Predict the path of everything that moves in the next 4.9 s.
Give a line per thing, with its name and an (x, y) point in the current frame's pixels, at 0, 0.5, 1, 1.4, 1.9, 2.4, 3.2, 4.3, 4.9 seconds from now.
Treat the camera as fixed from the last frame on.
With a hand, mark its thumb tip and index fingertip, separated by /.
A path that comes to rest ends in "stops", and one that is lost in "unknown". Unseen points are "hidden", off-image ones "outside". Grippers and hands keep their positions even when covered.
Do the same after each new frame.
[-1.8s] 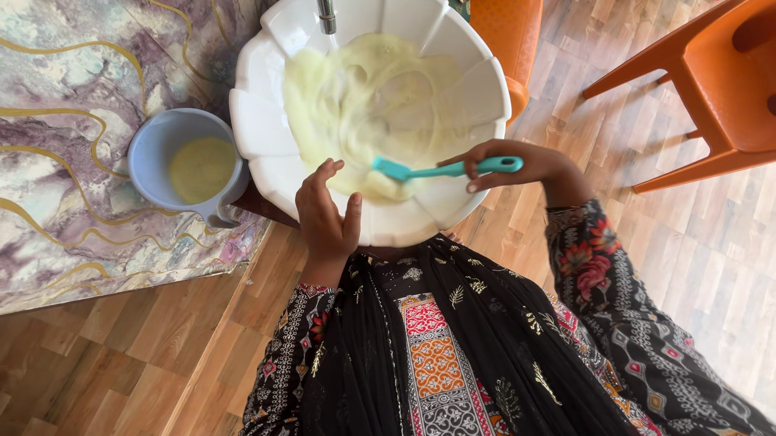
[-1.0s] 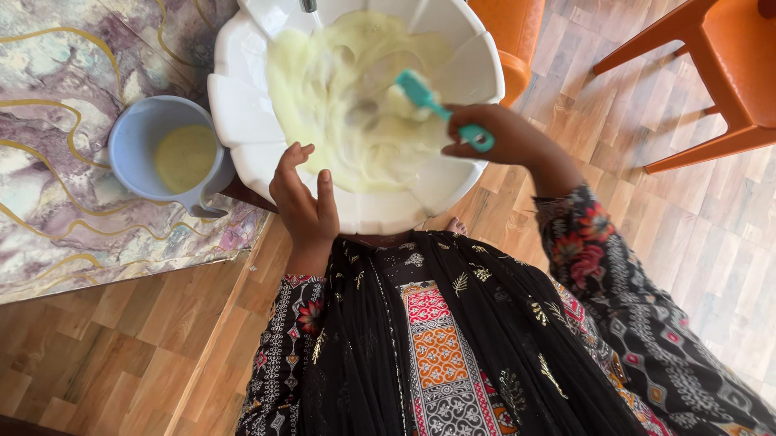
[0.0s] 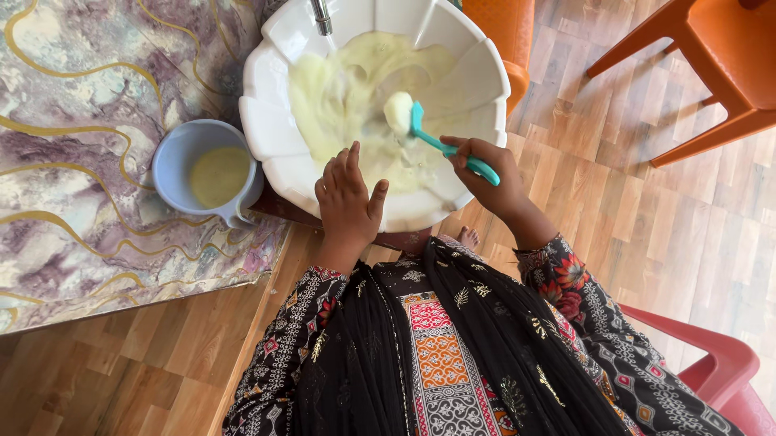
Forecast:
teal scrub brush: (444, 147) (441, 97) (424, 63) (427, 63) (415, 76) (420, 113) (416, 67) (468, 91) (455, 90)
left hand: (385, 182)/(352, 144) (390, 182)/(370, 161) (386, 183)/(365, 165) (394, 178)/(377, 166) (396, 176)/(379, 164) (396, 174)/(381, 163) stops
right hand: (453, 164)/(461, 165) (456, 170)/(452, 164) (452, 112)/(451, 108) (459, 108)/(457, 107) (429, 115)/(428, 111) (442, 124)/(445, 120) (428, 114)/(431, 109) (495, 103)/(475, 90) (479, 113)/(480, 110)

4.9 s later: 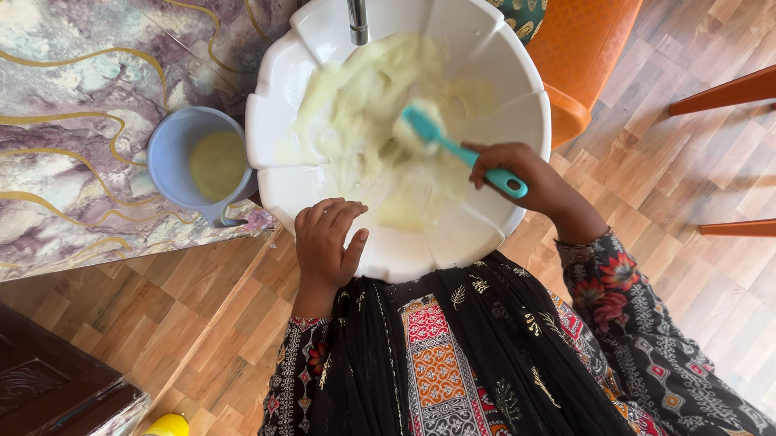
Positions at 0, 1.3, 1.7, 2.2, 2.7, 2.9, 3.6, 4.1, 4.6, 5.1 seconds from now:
teal scrub brush: (461, 151) (370, 165) (393, 113) (450, 182) (418, 173) (439, 198) (464, 196) (418, 177) (408, 207) (422, 168)
left hand: (367, 227)/(363, 209) (363, 231)/(364, 208) (365, 232)/(364, 209) (347, 255)/(326, 195) (326, 238)/(288, 177) (344, 221)/(298, 168) (344, 213)/(315, 166) (326, 220)/(318, 177) (348, 206)/(330, 177) (365, 201)/(335, 175)
right hand: (480, 183)/(480, 182) (403, 208)/(407, 205) (415, 157)/(416, 154) (480, 202)/(481, 202) (436, 215)/(434, 213) (469, 224)/(474, 226) (483, 226)/(494, 221) (430, 220)/(433, 213) (432, 242)/(437, 236) (429, 224)/(441, 215)

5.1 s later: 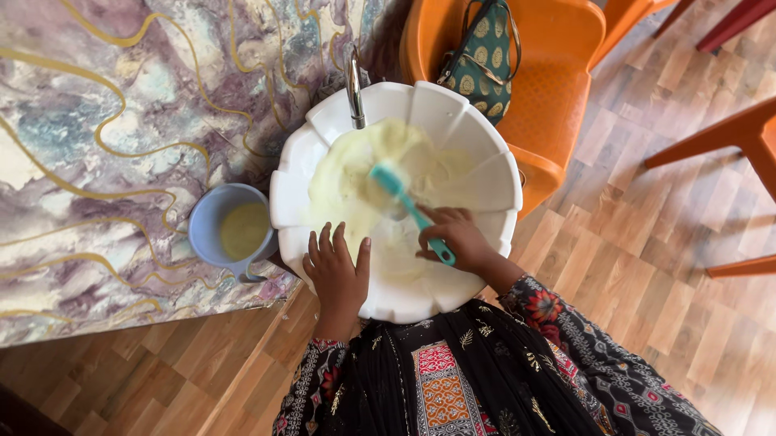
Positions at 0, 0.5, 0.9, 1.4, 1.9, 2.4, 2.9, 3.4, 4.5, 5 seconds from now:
teal scrub brush: (412, 212) (426, 201) (412, 230) (415, 235) (420, 239) (453, 220) (440, 199) (430, 185) (454, 214) (433, 205)
left hand: (368, 243)/(340, 224) (365, 239)/(330, 220) (365, 240)/(330, 225) (386, 247)/(347, 229) (395, 258)/(351, 236) (407, 245)/(360, 227) (397, 252)/(359, 254) (426, 241)/(383, 232) (404, 239)/(367, 235) (405, 245)/(368, 239)
right hand: (423, 258)/(433, 249) (414, 251)/(421, 244) (416, 276)/(426, 266) (426, 275)/(436, 261) (449, 272)/(451, 258) (498, 231)/(490, 216) (479, 229)/(479, 215) (470, 227)/(469, 212) (480, 226)/(487, 211) (474, 227)/(471, 212)

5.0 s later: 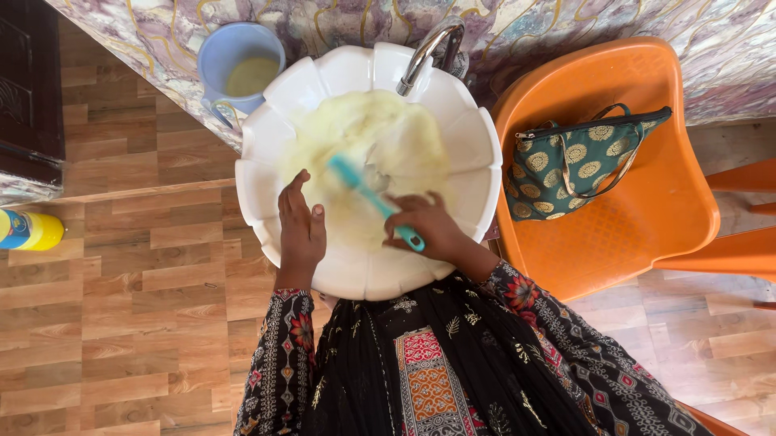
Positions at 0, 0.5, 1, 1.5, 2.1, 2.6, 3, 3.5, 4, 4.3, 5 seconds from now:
teal scrub brush: (377, 202) (403, 164) (375, 187) (381, 205) (379, 211) (389, 202) (418, 171) (390, 198) (369, 219) (400, 174) (389, 185)
left hand: (319, 203)/(305, 174) (333, 211)/(324, 178) (343, 202)/(329, 169) (332, 199)/(315, 172) (328, 199)/(312, 175) (338, 200)/(324, 176) (343, 205)/(332, 178) stops
right hand: (389, 249)/(398, 236) (394, 222)/(400, 211) (372, 238)/(383, 228) (387, 252)/(394, 240) (389, 263)/(397, 247) (388, 250)/(400, 239) (395, 219)/(406, 215) (389, 224)/(405, 222) (382, 258)/(381, 236) (414, 222)/(396, 209) (409, 229)/(394, 225)

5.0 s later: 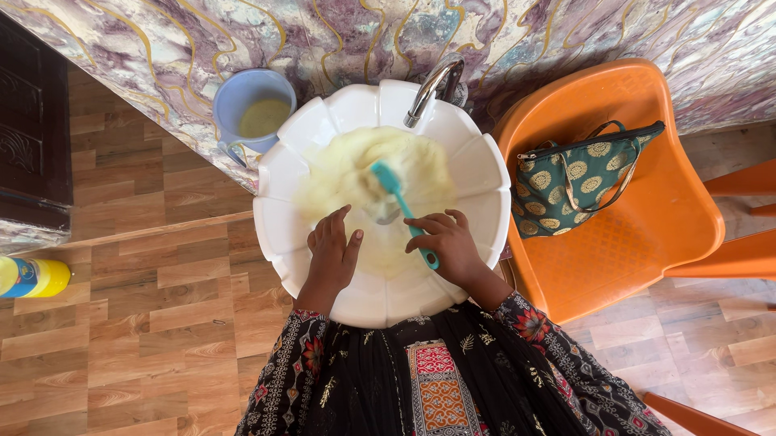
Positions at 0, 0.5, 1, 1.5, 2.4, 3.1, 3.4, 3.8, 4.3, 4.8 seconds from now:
teal scrub brush: (405, 211) (414, 203) (407, 206) (394, 223) (402, 214) (404, 193) (415, 199) (444, 190) (446, 231) (449, 268)
left hand: (360, 231)/(347, 208) (361, 231)/(349, 209) (335, 226)/(341, 209) (366, 234)/(362, 236) (326, 218)/(333, 227) (327, 221)/(339, 226) (327, 221)/(340, 224) (331, 220)/(344, 223) stops
right hand: (426, 252)/(412, 249) (432, 245)/(422, 246) (427, 242)/(419, 244) (424, 248)/(418, 250) (430, 247)/(425, 248) (433, 228)/(428, 229) (442, 231)/(440, 232) (462, 245)/(453, 242) (475, 260)/(470, 259) (484, 287)/(480, 287)

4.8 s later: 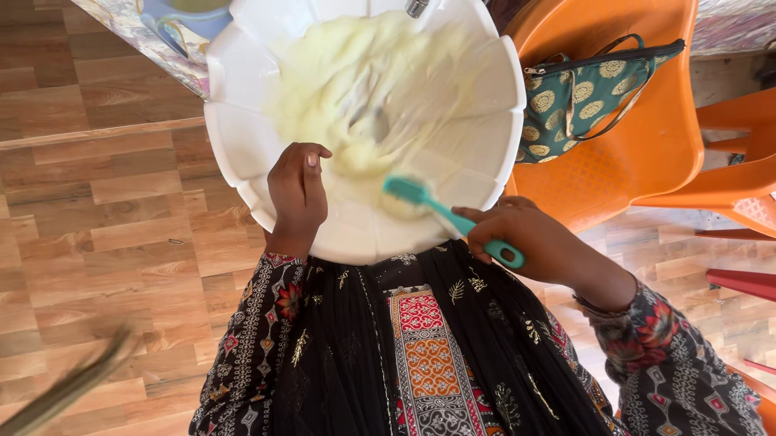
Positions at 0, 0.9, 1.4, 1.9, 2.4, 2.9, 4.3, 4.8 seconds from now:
teal scrub brush: (451, 218) (405, 214) (398, 176) (386, 173) (390, 213) (391, 206) (363, 197) (370, 187)
left hand: (310, 150)/(327, 154) (317, 151)/(330, 157) (306, 160)/(321, 155) (409, 205)/(397, 163) (402, 242)/(402, 236) (405, 238)/(394, 239) (388, 235)/(383, 231) (397, 221)/(390, 217)
right hand: (489, 240)/(487, 241) (441, 227)/(443, 221) (406, 209)/(411, 207) (372, 236)/(393, 159) (431, 157)/(434, 143) (427, 152)/(430, 146) (419, 155)/(418, 154) (419, 153)/(417, 152)

